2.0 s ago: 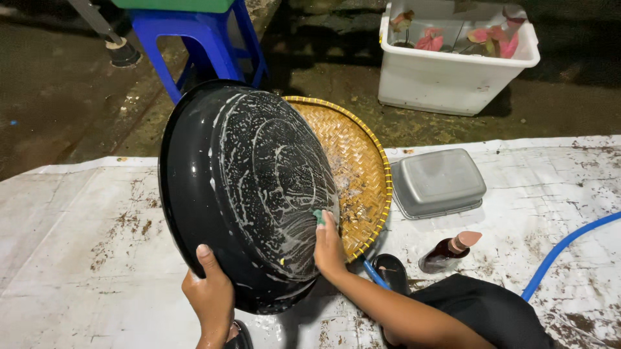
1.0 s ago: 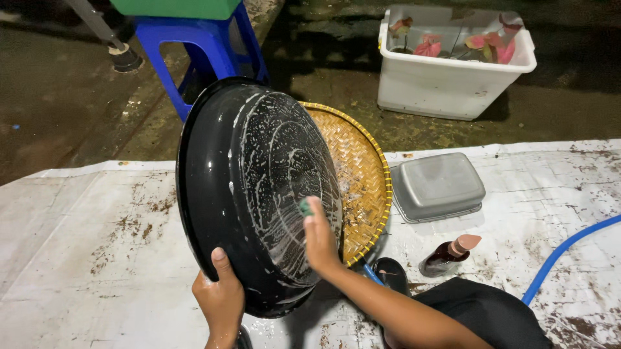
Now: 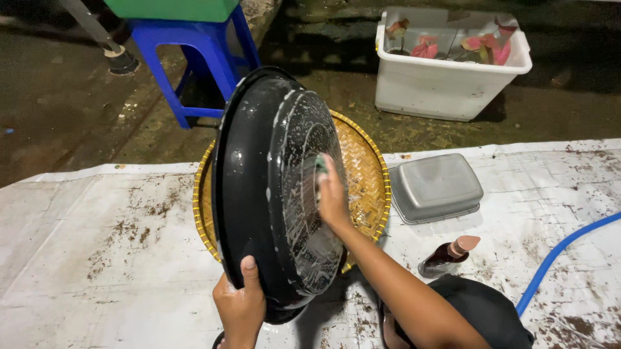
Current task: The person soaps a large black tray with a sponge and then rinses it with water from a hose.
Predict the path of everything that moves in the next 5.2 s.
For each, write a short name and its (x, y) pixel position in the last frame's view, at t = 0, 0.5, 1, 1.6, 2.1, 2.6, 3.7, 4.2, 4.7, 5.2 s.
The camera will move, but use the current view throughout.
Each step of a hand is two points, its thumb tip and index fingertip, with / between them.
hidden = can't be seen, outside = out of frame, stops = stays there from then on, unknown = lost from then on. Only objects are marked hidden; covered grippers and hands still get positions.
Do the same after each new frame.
large black round tray: (279, 192) (290, 187) (285, 184) (299, 183) (303, 185) (302, 184) (286, 183) (284, 183) (280, 183) (262, 184)
green and yellow sponge: (320, 166) (325, 152) (310, 168) (361, 140) (372, 138) (374, 149) (359, 165) (353, 173) (338, 167) (404, 200)
left hand: (248, 260)/(251, 264) (255, 257)/(251, 281) (248, 254)/(247, 275) (261, 265)/(254, 284) (264, 272)/(246, 295) (261, 272)/(247, 294) (245, 265)/(238, 289) (245, 261)/(239, 286) (242, 254)/(245, 273) (219, 249)/(223, 267)
right hand: (323, 174)/(323, 153) (328, 166)/(337, 134) (314, 181)/(320, 148) (359, 148)/(366, 133) (370, 145)/(375, 132) (376, 150)/(365, 145) (358, 171)/(360, 163) (354, 181)/(358, 170) (340, 177)/(344, 160) (412, 201)/(409, 198)

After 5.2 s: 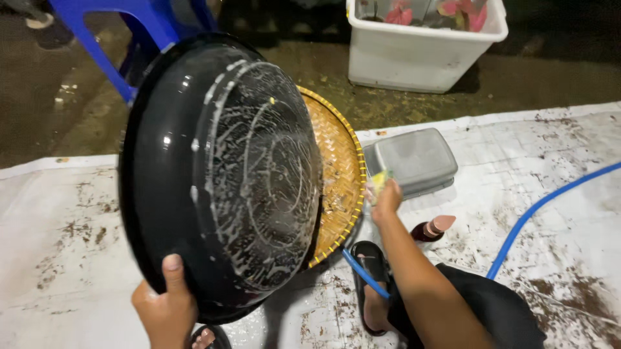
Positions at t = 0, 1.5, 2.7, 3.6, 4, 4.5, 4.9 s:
large black round tray: (219, 176) (113, 215) (116, 226) (119, 229) (123, 235) (144, 229) (143, 229)
green and yellow sponge: (378, 182) (352, 196) stops
blue water hose: (524, 218) (336, 268) (192, 313) (133, 344) outside outside (141, 322)
left hand: (172, 257)/(181, 273) (36, 251)/(62, 246) (20, 253)/(46, 257) (37, 261)/(21, 278) (55, 262)/(31, 295) (61, 268)/(37, 302) (63, 271)/(42, 303)
right hand: (387, 181)/(383, 177) (344, 266)/(336, 253) (270, 271)/(248, 249) (249, 275)/(220, 254) (223, 302)/(193, 274) (221, 300)/(194, 270) (237, 265)/(218, 238)

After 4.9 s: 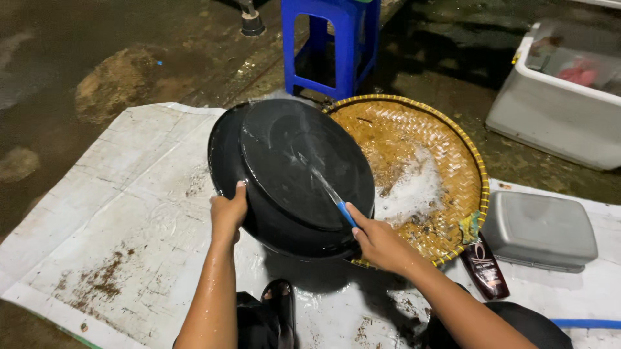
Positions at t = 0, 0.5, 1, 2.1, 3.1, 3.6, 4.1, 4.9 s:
large black round tray: (291, 178) (293, 177) (258, 123) (250, 201) (237, 201) (225, 201) (228, 198) (214, 204)
blue water hose: (348, 214) (370, 208) (366, 212) (324, 233) (317, 231) (316, 262) (324, 259) (340, 227)
left hand: (241, 183)/(215, 199) (235, 176)/(225, 193) (207, 151)/(221, 169) (244, 195)/(231, 191) (204, 176)/(205, 181) (195, 180)/(184, 178) (195, 180)/(187, 176) (159, 224)/(146, 214)
right hand: (357, 232)/(347, 207) (376, 223)/(375, 201) (375, 230)/(366, 199) (334, 248)/(320, 219) (326, 244)/(312, 220) (328, 268)/(310, 252) (332, 267)/(317, 249) (342, 234)/(332, 213)

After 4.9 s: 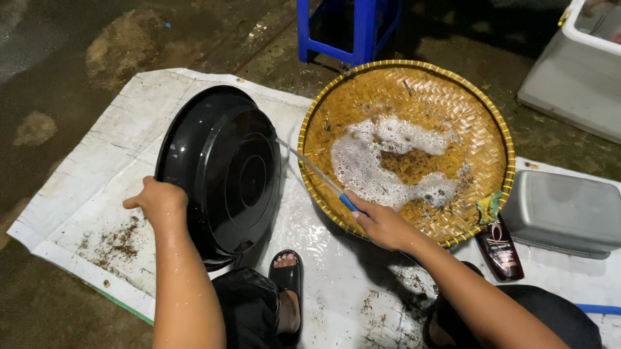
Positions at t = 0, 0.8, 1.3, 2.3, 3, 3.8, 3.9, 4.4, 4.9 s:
large black round tray: (221, 174) (199, 192) (228, 191) (256, 186) (259, 162) (245, 171) (248, 172) (255, 165) (247, 166)
blue water hose: (349, 203) (345, 212) (334, 228) (341, 202) (323, 230) (323, 241) (318, 237) (324, 226) (310, 268)
left hand: (167, 193)/(154, 183) (195, 171)/(174, 181) (199, 172)/(184, 142) (263, 162)/(255, 134) (260, 169)/(243, 133) (237, 191)/(230, 147) (244, 189)/(230, 146) (266, 186)/(252, 148) (251, 171)/(238, 148)
right hand: (352, 211)/(342, 188) (351, 220)/(339, 198) (340, 234)/(321, 211) (339, 207)/(322, 174) (327, 237)/(309, 217) (325, 247)/(314, 233) (320, 244)/(308, 228) (326, 230)/(307, 210) (317, 270)/(301, 258)

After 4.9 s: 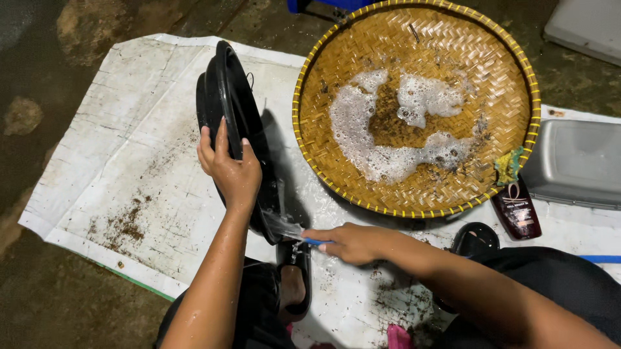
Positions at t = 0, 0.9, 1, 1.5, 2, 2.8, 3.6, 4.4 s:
large black round tray: (238, 138) (238, 137) (243, 136) (257, 125) (272, 125) (232, 178) (183, 53) outside
blue water hose: (316, 240) (322, 213) (329, 201) (341, 181) (405, 227) (352, 235) outside outside
left hand: (242, 144)/(225, 119) (246, 144)/(229, 120) (253, 143)/(236, 119) (276, 147)/(269, 113) (287, 150)/(291, 103) (189, 188)/(168, 142) (210, 184)/(207, 152) (486, 185)/(488, 132)
right hand: (323, 243)/(306, 231) (327, 216)/(307, 198) (326, 206)/(306, 187) (344, 183)/(330, 156) (378, 171)/(382, 146) (334, 155)/(331, 160) (340, 100)/(318, 108) outside

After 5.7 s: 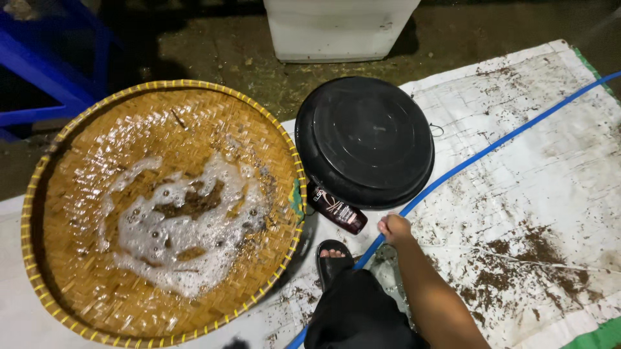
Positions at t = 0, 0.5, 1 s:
blue water hose: (441, 180) (441, 180) (363, 280)
right hand: (383, 216)/(384, 215) (405, 207)/(403, 200) (288, 202)/(292, 216)

